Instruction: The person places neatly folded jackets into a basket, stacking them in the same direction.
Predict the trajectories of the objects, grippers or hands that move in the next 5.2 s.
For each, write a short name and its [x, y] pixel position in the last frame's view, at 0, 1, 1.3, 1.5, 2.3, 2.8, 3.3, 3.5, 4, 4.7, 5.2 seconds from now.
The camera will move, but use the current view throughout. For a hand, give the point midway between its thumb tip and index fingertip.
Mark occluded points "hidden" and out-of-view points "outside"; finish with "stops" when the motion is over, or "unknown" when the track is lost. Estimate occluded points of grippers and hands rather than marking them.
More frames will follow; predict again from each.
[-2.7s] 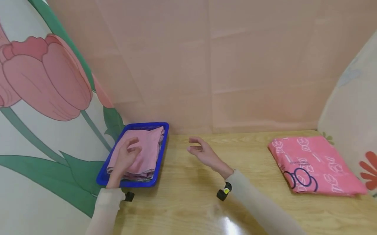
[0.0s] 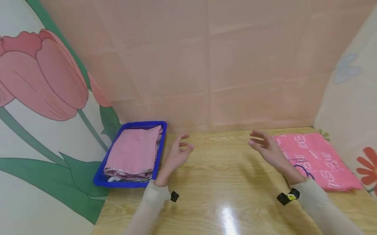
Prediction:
left hand: [198, 140] [217, 143] [224, 144] [229, 145] [251, 150] [268, 157] [279, 158] [283, 160] [289, 164] [301, 165] [298, 162]
right hand: [258, 136] [279, 139] [283, 140] [285, 141] [296, 142] [305, 143] [314, 145] [319, 145] [327, 149] [335, 154] [336, 156]

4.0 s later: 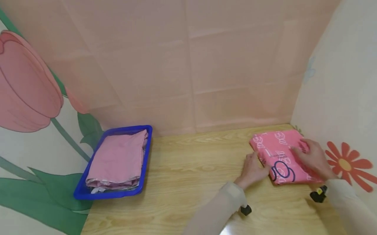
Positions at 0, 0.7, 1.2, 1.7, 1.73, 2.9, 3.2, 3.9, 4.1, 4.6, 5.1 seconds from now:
folded bright pink patterned jacket: [290, 156] [289, 156] [289, 157] [287, 159] [287, 158] [278, 157] [275, 156] [266, 154] [262, 153] [253, 152] [243, 152]
left hand: [273, 160] [283, 160] [281, 157] [281, 159] [281, 159] [272, 158] [268, 157] [254, 155] [250, 154] [241, 152] [232, 152]
right hand: [305, 143] [313, 147] [313, 149] [310, 150] [309, 150] [297, 149] [296, 150] [286, 149] [281, 149] [273, 147] [264, 146]

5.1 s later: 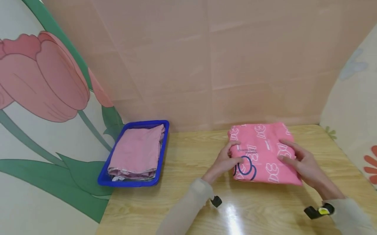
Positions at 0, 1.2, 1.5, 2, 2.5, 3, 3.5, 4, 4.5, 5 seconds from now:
folded bright pink patterned jacket: [263, 152] [237, 152] [231, 152] [219, 150] [210, 150] [200, 149] [190, 150] [180, 148] [168, 147] [157, 145]
left hand: [250, 152] [225, 150] [219, 149] [207, 149] [198, 149] [189, 147] [178, 149] [168, 147] [156, 147] [146, 145]
right hand: [287, 148] [261, 148] [255, 148] [242, 147] [232, 146] [222, 145] [212, 145] [201, 143] [191, 142] [180, 140]

